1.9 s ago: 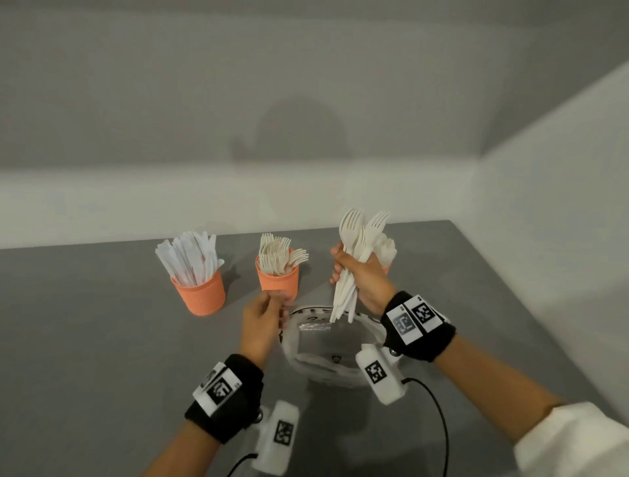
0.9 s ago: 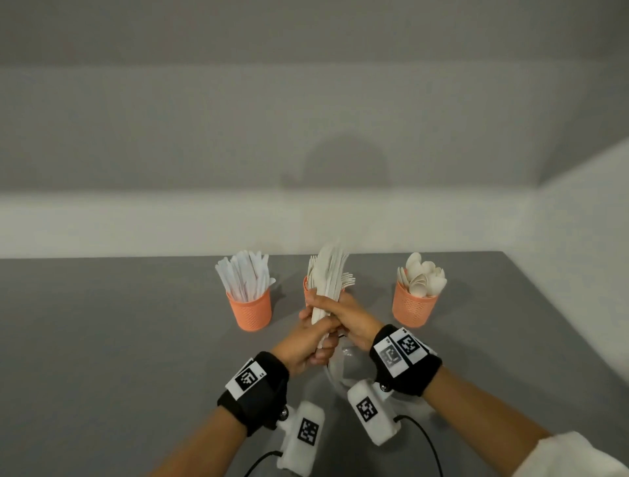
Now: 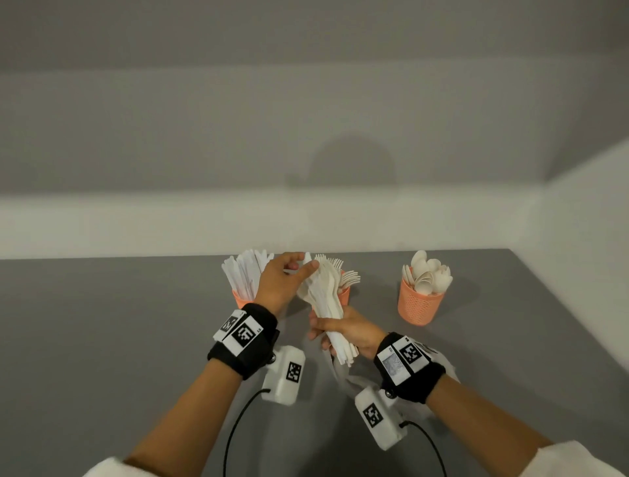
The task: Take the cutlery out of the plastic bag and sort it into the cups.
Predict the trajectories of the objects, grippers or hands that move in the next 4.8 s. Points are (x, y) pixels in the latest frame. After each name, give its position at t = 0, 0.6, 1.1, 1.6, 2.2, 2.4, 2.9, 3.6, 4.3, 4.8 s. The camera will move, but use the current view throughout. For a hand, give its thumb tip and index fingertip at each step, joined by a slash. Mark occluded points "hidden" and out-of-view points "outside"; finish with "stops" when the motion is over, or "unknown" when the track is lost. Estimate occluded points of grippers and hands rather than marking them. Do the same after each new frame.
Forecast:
bunch of white plastic forks: (329, 308) (345, 305) (344, 304) (355, 299) (351, 299) (340, 302) (345, 308) (342, 294) (349, 303) (352, 307)
white plastic knife: (321, 300) (321, 303) (307, 294) (238, 256) hidden hidden hidden hidden hidden hidden
left hand: (314, 261)/(306, 257) (304, 264)/(307, 270) (292, 273)/(292, 279) (239, 247)/(233, 216) (252, 274)/(243, 253) (303, 283)/(304, 283) (308, 278)/(327, 289) (353, 289)/(349, 294) (352, 280)/(354, 286) (360, 278)/(360, 281)
right hand: (308, 319)/(309, 317) (325, 297)/(317, 304) (324, 299)/(320, 307) (339, 297)/(324, 297) (334, 298)/(320, 296) (322, 302)/(310, 302) (325, 307)/(310, 306) (331, 302)/(337, 302) (360, 283)/(340, 323) (359, 282)/(344, 327)

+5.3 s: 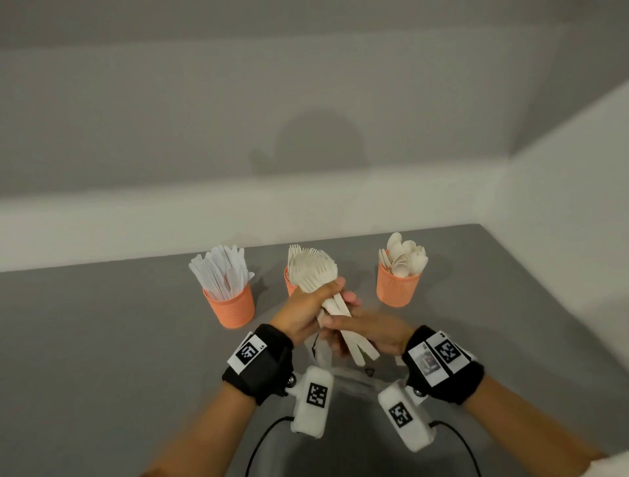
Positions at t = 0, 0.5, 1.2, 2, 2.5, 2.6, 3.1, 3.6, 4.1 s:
bunch of white plastic forks: (334, 306) (273, 228) (311, 242) (300, 251) (310, 260) (310, 263) (310, 264) (307, 262) hidden
left hand: (342, 277)/(346, 287) (284, 206)/(284, 214) (333, 225)/(311, 221) (317, 236)/(307, 236) (327, 247)/(304, 232) (325, 247)/(305, 228) (317, 240)/(296, 226) (306, 237)/(301, 235) (327, 253)/(317, 240)
right hand: (314, 319)/(323, 333) (376, 405)/(366, 310) (385, 374)/(375, 311) (389, 368)/(380, 308) (391, 366)/(381, 308) (390, 367)/(381, 309) stops

